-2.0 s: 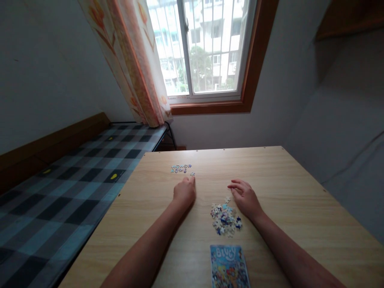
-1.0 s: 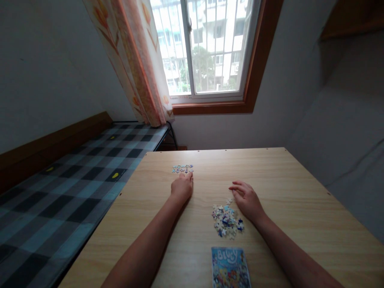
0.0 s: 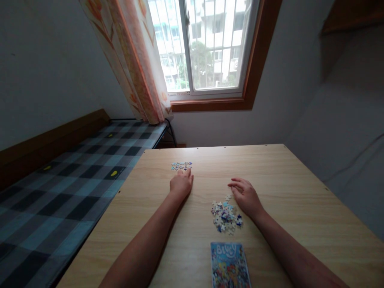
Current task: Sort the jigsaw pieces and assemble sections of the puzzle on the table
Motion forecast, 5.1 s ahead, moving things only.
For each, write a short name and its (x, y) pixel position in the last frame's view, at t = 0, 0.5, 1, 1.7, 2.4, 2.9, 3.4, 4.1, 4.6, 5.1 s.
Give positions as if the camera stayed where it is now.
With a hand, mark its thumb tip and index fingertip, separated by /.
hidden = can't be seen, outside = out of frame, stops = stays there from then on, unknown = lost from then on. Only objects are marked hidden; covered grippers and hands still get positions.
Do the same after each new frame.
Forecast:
light blue jigsaw piece: hidden hidden (225, 201) (225, 197) (205, 185) (191, 177) (192, 176) (189, 173) stops
left hand: (192, 175)/(189, 169) (209, 194)/(207, 193) (215, 201)/(214, 196) (211, 189)/(212, 191) (205, 187)/(202, 188) (187, 179)/(192, 176) (190, 179)/(191, 180) (185, 179)/(189, 174) (185, 178)/(189, 173) (187, 177)/(189, 171)
right hand: (232, 187)/(228, 186) (231, 196)/(226, 188) (227, 197)/(224, 189) (234, 190)/(228, 189) stops

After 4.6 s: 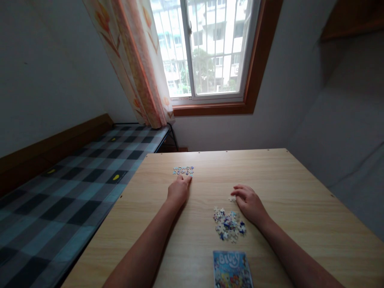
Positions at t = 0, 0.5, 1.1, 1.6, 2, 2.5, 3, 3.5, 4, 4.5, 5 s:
dark multicoloured jigsaw piece: hidden hidden hidden (223, 209) (226, 205) (225, 201) (231, 197) (234, 191) stops
blue jigsaw piece with white back: hidden hidden hidden hidden hidden hidden (223, 199) (223, 199) (223, 199) (208, 189) (210, 191)
left hand: (187, 182)/(191, 178) (189, 181)/(191, 176) (215, 208)/(220, 206) (213, 199)/(217, 198) (213, 202)/(218, 201) (213, 202)/(218, 201) (214, 203)/(217, 202) (213, 201)/(217, 200) (224, 203)/(223, 200) (206, 188)/(206, 193) (208, 189)/(205, 193)
right hand: (238, 196)/(231, 196) (240, 195)/(232, 192) (233, 198)/(229, 193) (230, 210)/(222, 209) (231, 204)/(226, 204) (229, 199)/(227, 201) (232, 197)/(231, 200) (238, 191)/(240, 194) (239, 190)/(237, 183) (242, 189)/(239, 184) (237, 196)/(235, 194)

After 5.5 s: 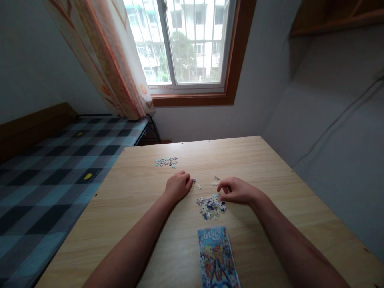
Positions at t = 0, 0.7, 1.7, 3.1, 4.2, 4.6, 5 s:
blue jigsaw piece with white back: (194, 181) (195, 181) (199, 187) (163, 173) (168, 169) stops
left hand: (192, 179)/(188, 184) (192, 178)/(188, 185) (198, 189)/(193, 189) (167, 174)/(167, 175) (168, 171)/(170, 172) (173, 172)/(174, 171) (173, 173)/(175, 172)
right hand: (223, 199)/(219, 194) (220, 196)/(216, 193) (213, 183)/(212, 185) (228, 173)/(224, 172) stops

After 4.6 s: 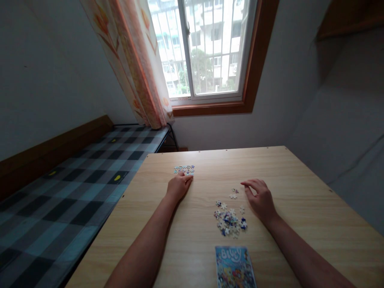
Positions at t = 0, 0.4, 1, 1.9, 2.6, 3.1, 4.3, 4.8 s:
left hand: (191, 179)/(192, 178) (191, 180)/(193, 179) (189, 178)/(190, 176) (187, 178)/(188, 180) (194, 182)/(192, 176) (200, 184)/(193, 178) (207, 185)/(202, 191) (207, 189)/(204, 193)
right hand: (246, 186)/(242, 185) (246, 186)/(241, 185) (246, 186)/(242, 185) (246, 186)/(242, 185) (246, 186)/(241, 185) (245, 186)/(241, 185) (245, 183)/(241, 180) (243, 195)/(240, 191)

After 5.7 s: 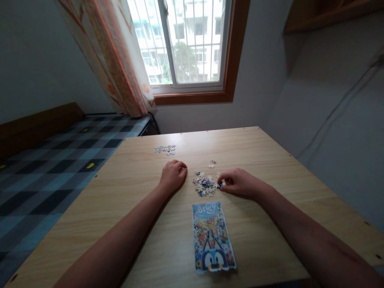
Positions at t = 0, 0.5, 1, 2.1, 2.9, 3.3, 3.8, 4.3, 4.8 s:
dark red and blue jigsaw piece: hidden hidden hidden (208, 176) (211, 172) (208, 172) (206, 172) (178, 166) (160, 162)
left hand: (185, 169)/(186, 169) (185, 167)/(187, 168) (186, 169)/(188, 170) (201, 183)/(204, 182) (202, 181)/(204, 180) (209, 177)/(211, 177) (209, 176)/(212, 180) (163, 161)/(161, 165) (159, 161)/(159, 165)
right hand: (223, 188)/(219, 186) (216, 186)/(213, 185) (208, 195)/(204, 193) (213, 181)/(210, 180) (216, 176)/(213, 172) (214, 177)/(211, 171) (211, 176)/(210, 170) (223, 169)/(218, 167) (222, 169)/(217, 168)

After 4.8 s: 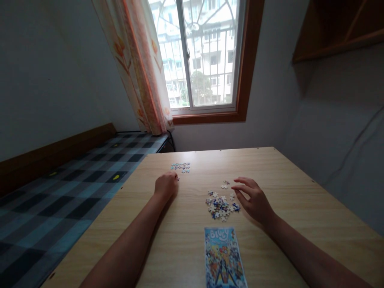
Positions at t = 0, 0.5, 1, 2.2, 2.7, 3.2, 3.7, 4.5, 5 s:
dark red and blue jigsaw piece: (178, 178) (177, 173) (177, 171) (179, 171) stops
left hand: (176, 177)/(175, 180) (178, 179)/(179, 176) (176, 176)/(176, 173) (178, 175)/(180, 174) (183, 176)/(185, 173) (210, 196)/(218, 196) (212, 197)/(220, 196) (215, 199)/(221, 200) (213, 195)/(216, 196)
right hand: (237, 190)/(232, 189) (236, 191)/(231, 189) (236, 193)/(232, 191) (236, 191)/(233, 190) (236, 192)/(231, 189) (232, 196)/(224, 193) (228, 195)/(227, 196) (227, 200)/(224, 198) (230, 195)/(229, 195)

